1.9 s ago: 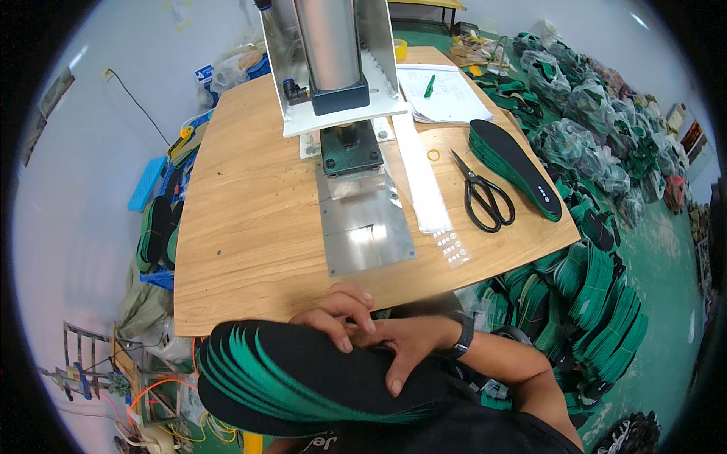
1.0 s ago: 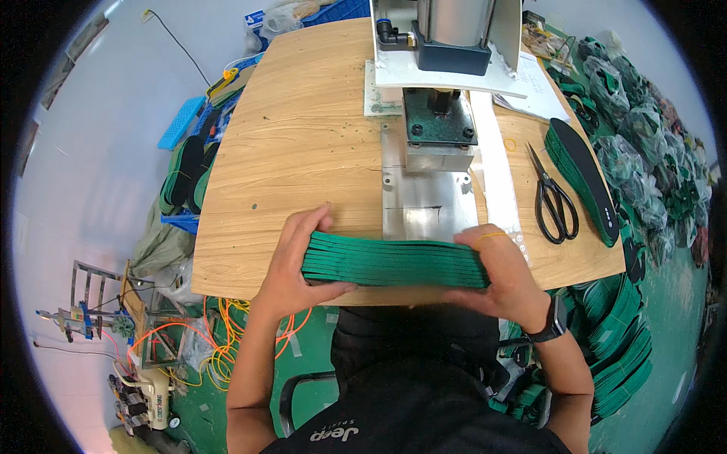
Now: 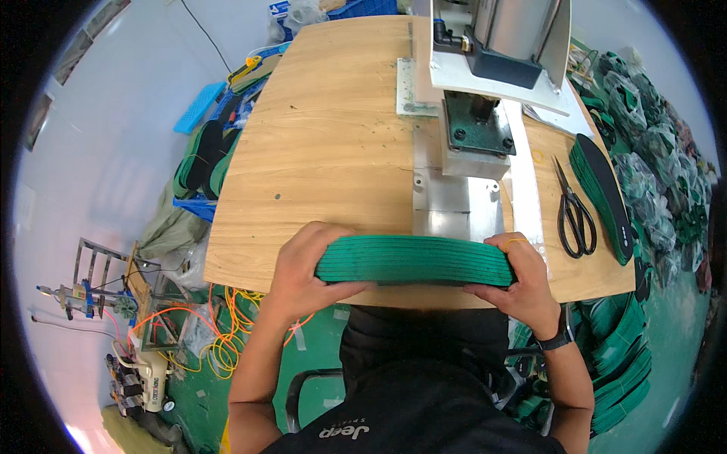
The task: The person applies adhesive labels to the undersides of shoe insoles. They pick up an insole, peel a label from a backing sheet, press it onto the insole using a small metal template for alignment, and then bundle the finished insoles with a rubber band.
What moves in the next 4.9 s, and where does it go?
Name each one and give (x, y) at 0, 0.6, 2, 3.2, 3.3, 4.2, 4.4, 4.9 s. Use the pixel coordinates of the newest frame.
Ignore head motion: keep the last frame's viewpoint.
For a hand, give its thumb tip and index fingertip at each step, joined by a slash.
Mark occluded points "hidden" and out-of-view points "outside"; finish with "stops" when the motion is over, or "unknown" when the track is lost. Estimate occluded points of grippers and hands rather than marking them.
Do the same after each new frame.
stack of black and green insoles: (413, 260) (406, 256) (399, 236) (394, 203) (395, 194) (400, 181) stops
clear strip of printed labels: (542, 250) (542, 250) (542, 250) (542, 250) (542, 250) hidden hidden (532, 273)
left hand: (363, 283)/(348, 236) (344, 281)/(328, 223) (317, 267)/(286, 171) (325, 230)/(307, 150) (329, 220)/(312, 141) (287, 188)/(268, 139) (296, 195)/(314, 199) (500, 251)/(502, 250)
right hand: (470, 289)/(484, 241) (469, 284)/(487, 225) (474, 274)/(491, 217) (468, 231)/(483, 189) (467, 220)/(485, 184) (519, 220)/(536, 191) (535, 234)/(549, 218) (527, 253)/(533, 249)

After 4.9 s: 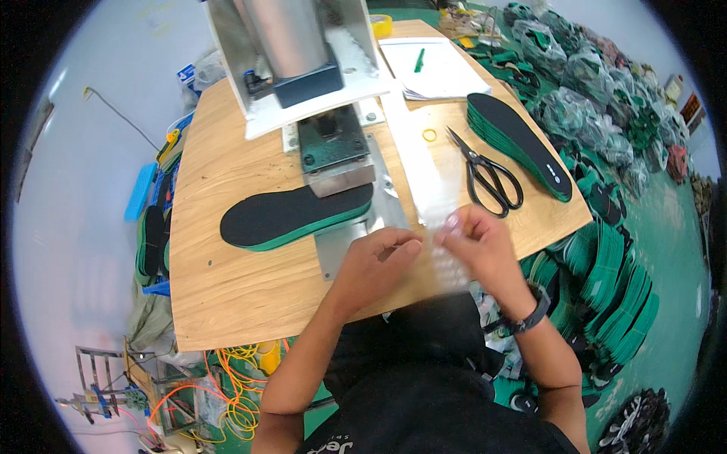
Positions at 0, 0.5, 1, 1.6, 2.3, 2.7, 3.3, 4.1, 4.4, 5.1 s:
clear strip of printed labels: (448, 255) (390, 273) (388, 277) (396, 272) (409, 290) (400, 303) (422, 345) (384, 296) (389, 266) (370, 242)
black scissors: (484, 173) (481, 172) (510, 224) (463, 321) (465, 324) (460, 331) (484, 163) stops
left hand: (407, 246)/(412, 244) (376, 257)/(383, 260) (381, 259)/(389, 255) (394, 266)/(396, 263) (407, 273)/(403, 281) (406, 293)/(401, 296) (423, 335)/(427, 329) (297, 231)/(291, 205) (313, 233)/(303, 185) (315, 233)/(300, 187)
right hand: (436, 238)/(443, 231) (493, 193)/(505, 171) (512, 264)/(522, 202) (464, 366)/(448, 309) (456, 369)/(447, 306) (448, 366)/(446, 324) (484, 194)/(494, 164) (391, 275)/(390, 288) (395, 237)/(391, 250) (370, 217)/(367, 227)

